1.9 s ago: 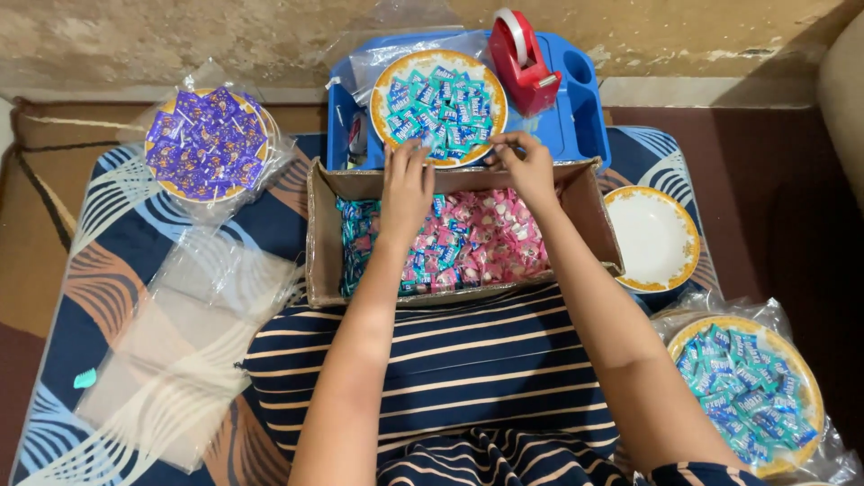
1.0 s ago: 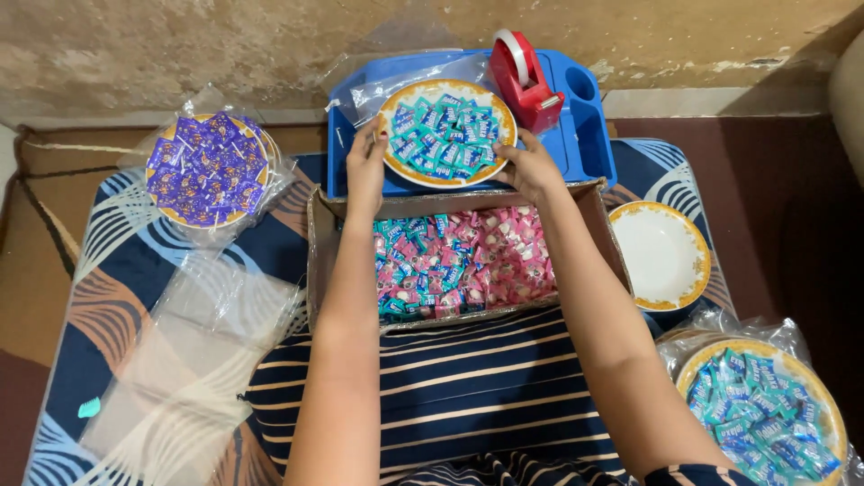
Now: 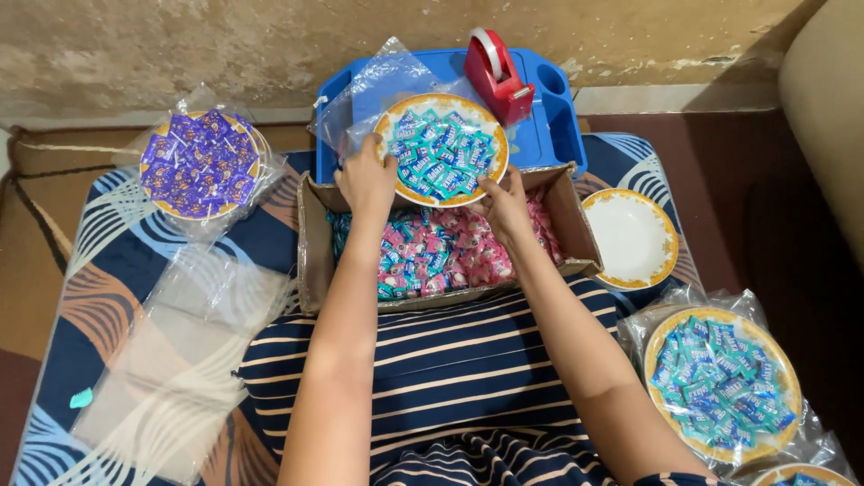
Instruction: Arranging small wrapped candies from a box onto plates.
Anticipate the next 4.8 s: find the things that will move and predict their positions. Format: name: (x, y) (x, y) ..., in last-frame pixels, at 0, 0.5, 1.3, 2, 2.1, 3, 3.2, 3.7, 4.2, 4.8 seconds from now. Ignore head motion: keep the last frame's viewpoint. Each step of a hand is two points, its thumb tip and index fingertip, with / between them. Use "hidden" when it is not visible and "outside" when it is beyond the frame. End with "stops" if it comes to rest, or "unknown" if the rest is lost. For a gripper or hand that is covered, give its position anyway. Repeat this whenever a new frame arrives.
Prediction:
clear plastic bag: (381, 100) (378, 98) (378, 99) (379, 96) (378, 98) (376, 100) (373, 99) (387, 97) (400, 90) (408, 93)
left hand: (388, 158)/(381, 145) (425, 155)/(435, 140) (412, 156)/(416, 143) (408, 153)/(414, 129) (402, 155)/(416, 127) (380, 137)/(380, 122) (383, 134)/(381, 127) (425, 184)/(395, 149) (413, 184)/(384, 151) (399, 171)/(398, 171)
right hand: (479, 174)/(498, 159) (478, 175)/(498, 159) (478, 175)/(498, 158) (478, 173)/(498, 157) (479, 174)/(498, 158) (482, 182)/(498, 160) (482, 176)/(501, 155) (469, 181)/(512, 169) (497, 177)/(511, 162) (496, 187)/(513, 160)

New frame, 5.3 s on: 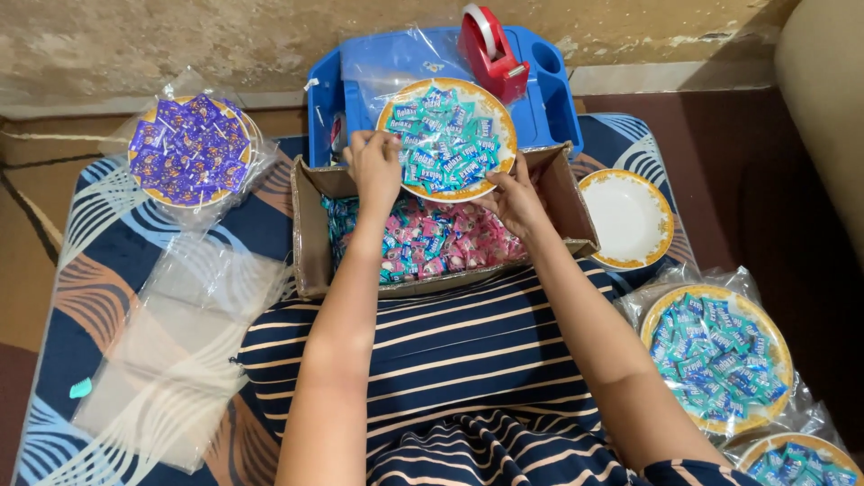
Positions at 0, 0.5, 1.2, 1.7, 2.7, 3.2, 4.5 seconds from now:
gold-rimmed plate of teal candies: (447, 139) (446, 140) (445, 139) (442, 119) (441, 138) (434, 112) (418, 111)
clear plastic bag: (404, 73) (404, 74) (401, 74) (383, 78) (414, 99) (426, 150) (433, 177)
left hand: (394, 142)/(395, 150) (395, 149)/(391, 150) (375, 140)/(358, 125) (407, 172)/(381, 153) (406, 155)/(407, 159) (420, 234)/(418, 231) (389, 239)/(379, 223)
right hand: (488, 173)/(510, 145) (487, 174)/(509, 145) (485, 177)/(507, 147) (467, 161)/(506, 139) (477, 179)/(512, 151) (450, 156)/(491, 146) (535, 256)/(508, 258)

